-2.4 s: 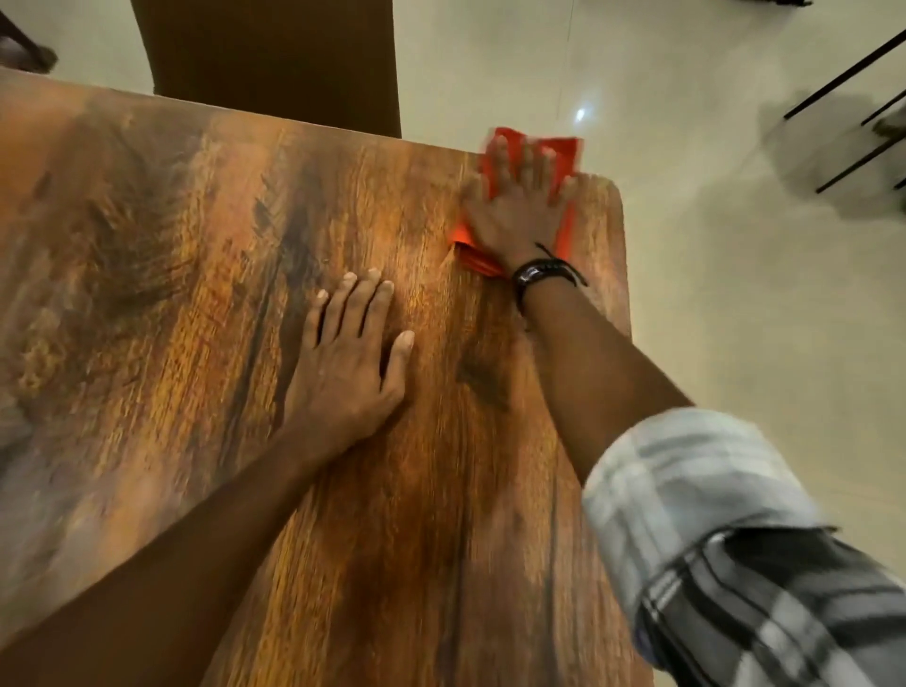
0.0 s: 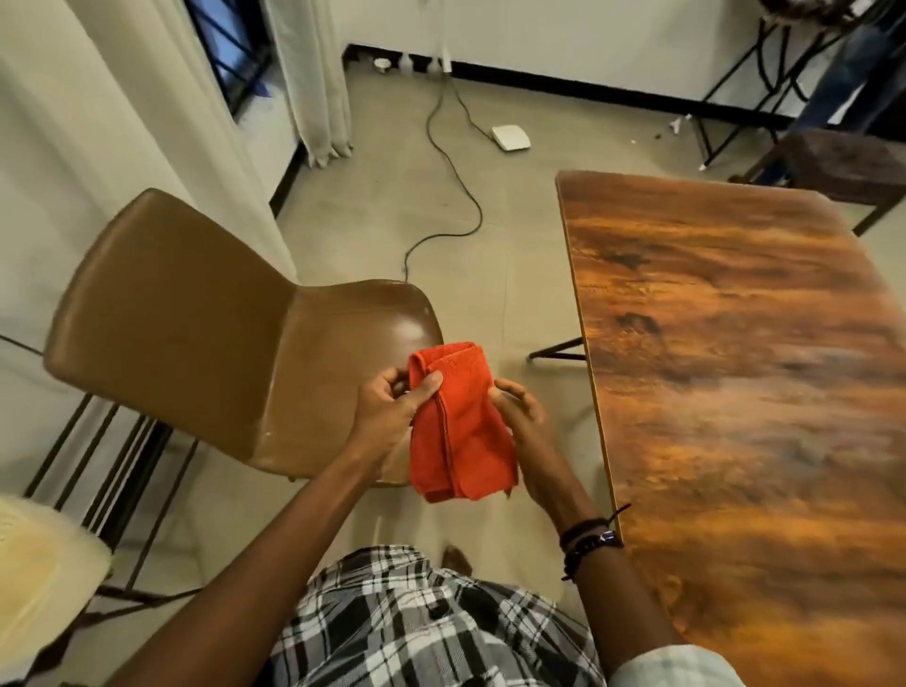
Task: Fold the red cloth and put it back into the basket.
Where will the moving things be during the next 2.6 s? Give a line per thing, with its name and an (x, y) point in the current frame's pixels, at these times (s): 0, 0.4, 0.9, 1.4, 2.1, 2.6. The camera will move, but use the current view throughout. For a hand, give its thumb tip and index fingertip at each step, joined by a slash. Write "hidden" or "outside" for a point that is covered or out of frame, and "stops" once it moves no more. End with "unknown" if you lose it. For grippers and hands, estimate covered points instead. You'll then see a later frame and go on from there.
red cloth: (460, 422) (448, 413) (415, 420) (348, 424) (22, 545) outside
left hand: (439, 378)/(432, 372) (446, 390)/(447, 377) (437, 409)/(417, 398) (267, 435)/(264, 427) outside outside
right hand: (479, 393)/(485, 381) (440, 396)/(438, 372) (425, 376)/(407, 403) (395, 375)/(386, 383) (90, 477)/(99, 471) outside

